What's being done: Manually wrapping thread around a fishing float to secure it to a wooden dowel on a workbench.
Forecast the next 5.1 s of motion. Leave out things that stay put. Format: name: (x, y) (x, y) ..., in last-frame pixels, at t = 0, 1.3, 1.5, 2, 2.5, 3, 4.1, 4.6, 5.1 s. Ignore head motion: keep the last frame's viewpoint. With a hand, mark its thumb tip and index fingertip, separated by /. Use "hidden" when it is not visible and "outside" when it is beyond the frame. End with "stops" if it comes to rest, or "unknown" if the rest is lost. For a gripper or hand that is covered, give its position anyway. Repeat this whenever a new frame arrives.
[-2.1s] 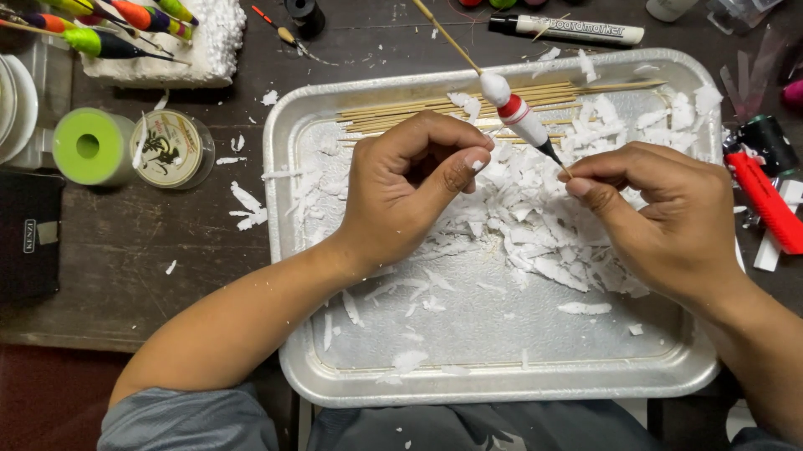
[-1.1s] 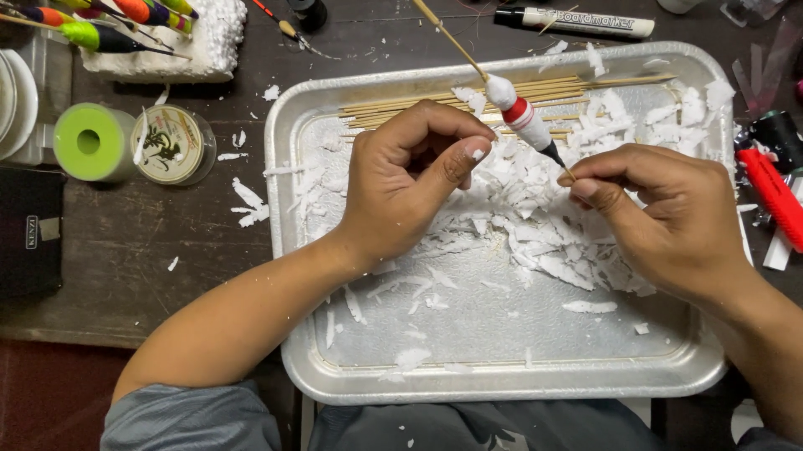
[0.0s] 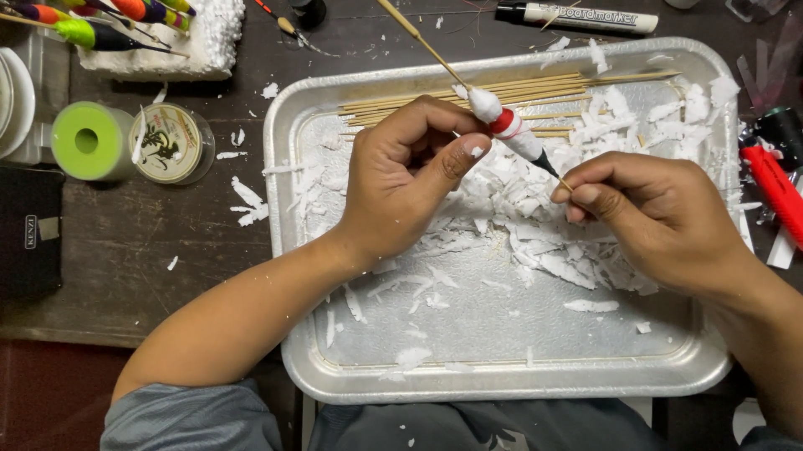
red, white and black fishing float on a wooden stick: (502, 121) (512, 111) (508, 114) (503, 118) (499, 123) (497, 122) (505, 119) (497, 132) (493, 135)
left hand: (483, 143)/(482, 139) (487, 148)/(481, 141) (488, 150)/(483, 146) (493, 157)/(488, 152) (491, 157)/(490, 151) (493, 159)/(489, 154) (494, 162)/(490, 165) (487, 156)/(478, 142) (491, 157)/(496, 123)
right hand: (577, 192)/(557, 195) (586, 170)/(591, 159) (587, 172)/(588, 161) (591, 169)/(584, 169) (596, 166)/(581, 176) (593, 171)/(578, 193) (601, 162)/(585, 195) (593, 176)/(577, 210) (583, 179)/(575, 174)

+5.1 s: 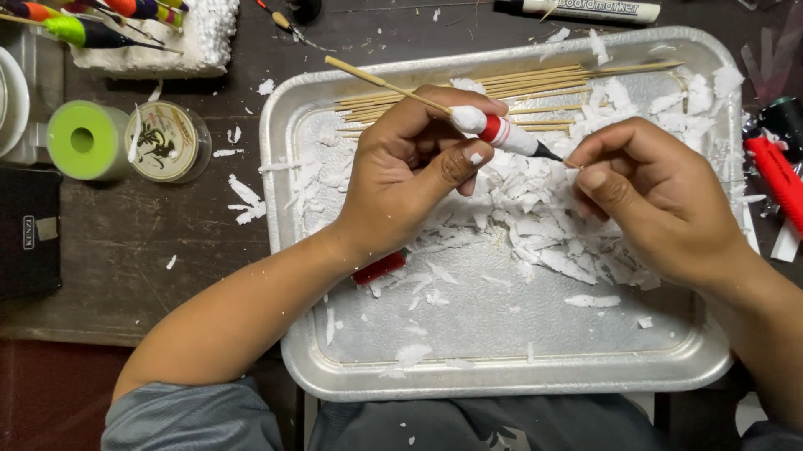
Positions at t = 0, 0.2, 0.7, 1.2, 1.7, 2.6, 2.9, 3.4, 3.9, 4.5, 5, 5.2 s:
red, white and black fishing float on a wooden stick: (492, 129) (486, 123) (499, 117) (507, 109) (511, 107) (513, 111) (521, 108) (520, 103) (511, 100) (506, 105) (524, 86) (532, 84)
red thread spool: (379, 267) (379, 267) (385, 270) (403, 309) (419, 337) (417, 334) (416, 329) stops
left hand: (489, 151)/(495, 116) (482, 144)/(481, 119) (489, 151)/(480, 130) (489, 154)/(488, 144) (490, 153)/(490, 147) (493, 161)/(493, 153) (494, 157)/(496, 153) (491, 159)/(493, 154) (499, 168)/(501, 164) (495, 170)/(498, 166) (497, 170)/(501, 163) (494, 163)/(494, 161)
right hand: (584, 173)/(576, 168) (575, 179)/(583, 164) (568, 176)/(584, 170) (571, 170)/(582, 169) (574, 167)/(580, 165) (572, 168)/(577, 165) (573, 172)/(574, 166) (575, 173)/(570, 167) (568, 172)/(571, 166) (567, 170)/(570, 165) (576, 166)/(573, 161) (578, 166)/(574, 162)

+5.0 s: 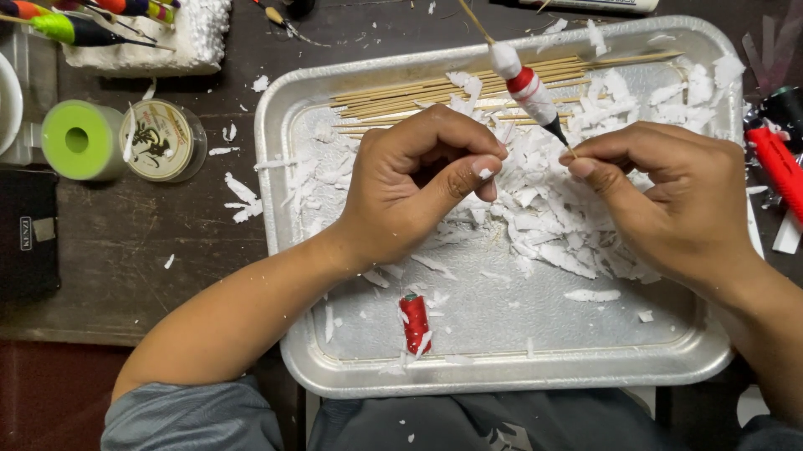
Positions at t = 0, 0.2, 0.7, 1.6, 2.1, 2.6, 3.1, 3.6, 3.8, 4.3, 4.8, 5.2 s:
red, white and black fishing float on a wooden stick: (519, 80) (527, 77) (530, 80) (521, 99) (516, 103) (506, 110) (501, 140) (491, 125) (496, 111) (508, 96) stops
left hand: (491, 165)/(496, 158) (488, 158)/(488, 157) (478, 145)/(479, 137) (478, 142)/(477, 138) (480, 140)/(478, 136) (480, 140)/(479, 136) (485, 158)/(467, 143) (482, 145)/(485, 125) (481, 144)/(477, 105) (484, 151)/(483, 147) (487, 150)/(484, 149) (487, 154)/(488, 151)
right hand: (572, 160)/(570, 156) (575, 161)/(571, 156) (575, 166)/(570, 159) (575, 170)/(561, 167) (572, 173)/(555, 176) (575, 183)/(552, 197) (577, 210)/(563, 235) (569, 207)/(560, 192) (570, 192)/(574, 179) (576, 176)/(581, 167) stops

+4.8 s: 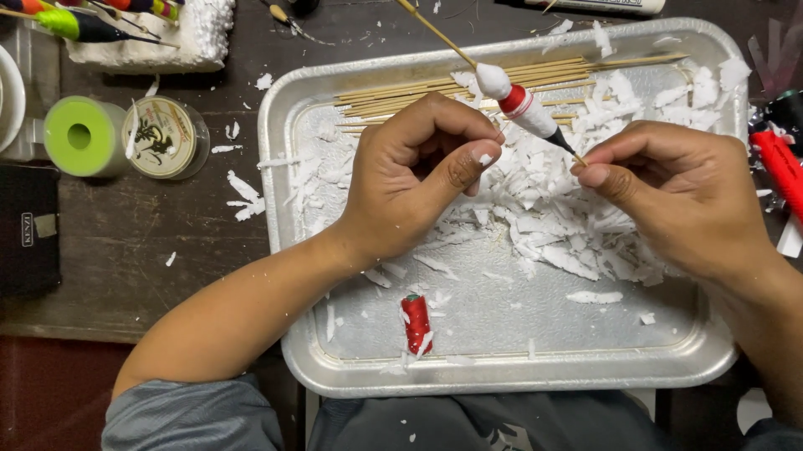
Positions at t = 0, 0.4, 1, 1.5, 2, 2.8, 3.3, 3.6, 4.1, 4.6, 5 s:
red, white and black fishing float on a wooden stick: (512, 99) (510, 99) (527, 84) (519, 87) (515, 92) (518, 81) (527, 79) (535, 80) (538, 84) (523, 93) (515, 98)
left hand: (492, 149)/(489, 148) (492, 153)/(493, 151) (491, 149)/(490, 149) (493, 158)/(494, 150) (496, 166)/(495, 160) (501, 167)/(499, 162) (494, 159)/(494, 159) (491, 154)/(490, 154) (484, 142)/(484, 142) stops
right hand: (579, 173)/(581, 168) (578, 172)/(581, 165) (589, 161)/(580, 161) (589, 158)/(576, 163) (584, 158)/(580, 158) (589, 151)/(588, 149) (594, 151)/(586, 150) (591, 156)/(583, 162) (591, 160)/(579, 167) (588, 167)/(575, 175) (585, 168)/(574, 179)

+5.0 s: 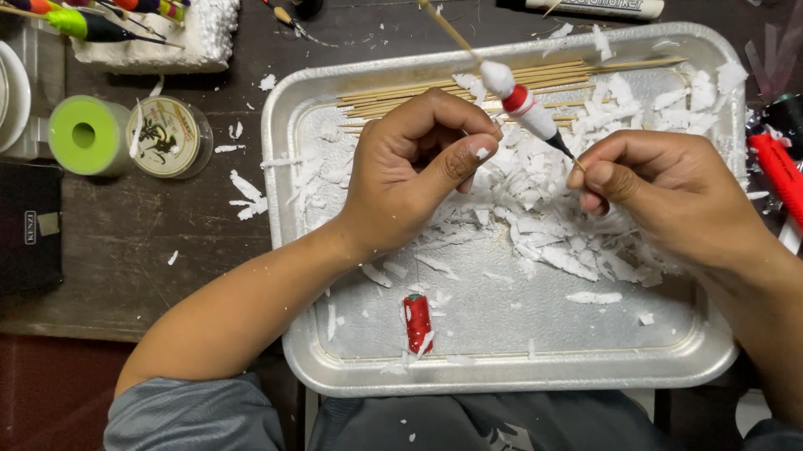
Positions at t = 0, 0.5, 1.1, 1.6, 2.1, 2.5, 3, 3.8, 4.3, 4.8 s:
red, white and black fishing float on a wooden stick: (516, 99) (509, 109) (507, 111) (506, 129) (505, 141) (492, 120) (500, 101) (496, 107) stops
red thread spool: (418, 324) (418, 324) (418, 324) (418, 324) (418, 324) (418, 324) (418, 324) (414, 317) (414, 307) (414, 292)
left hand: (490, 145)/(490, 143) (491, 143)/(488, 141) (487, 140)/(489, 137) (489, 146)/(483, 142) (499, 159)/(515, 132) (487, 139)/(498, 103) (477, 134)/(476, 114) (480, 140)/(489, 123) stops
right hand: (584, 169)/(573, 179) (585, 168)/(570, 186) (586, 168)/(574, 185) (586, 194)/(573, 218) (579, 194)/(561, 207) (570, 185)/(577, 173) (577, 168)/(588, 159) (580, 164)/(586, 156) (580, 163)/(581, 160) (584, 154)/(577, 164)

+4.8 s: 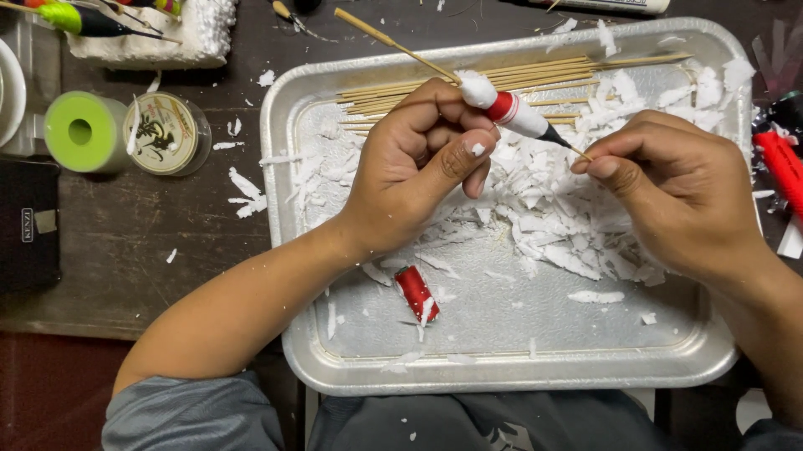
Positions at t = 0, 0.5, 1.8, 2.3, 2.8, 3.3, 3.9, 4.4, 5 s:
red thread spool: (417, 294) (419, 287) (414, 267) (416, 267) (410, 269) (408, 267) stops
left hand: (484, 141)/(497, 119) (481, 137)/(484, 133) (482, 139)/(471, 132) (489, 140)/(491, 111) (489, 146)/(488, 141) (492, 148)/(498, 122) (492, 150)/(494, 131) (496, 158)/(491, 156) (498, 156)/(492, 153)
right hand: (589, 154)/(582, 164) (589, 165)/(585, 163) (589, 181)/(576, 202) (574, 187)/(572, 182) (591, 160)/(589, 160) (598, 154)/(587, 164) (599, 152)/(586, 177) (603, 145)/(590, 173) (611, 142)/(599, 164)

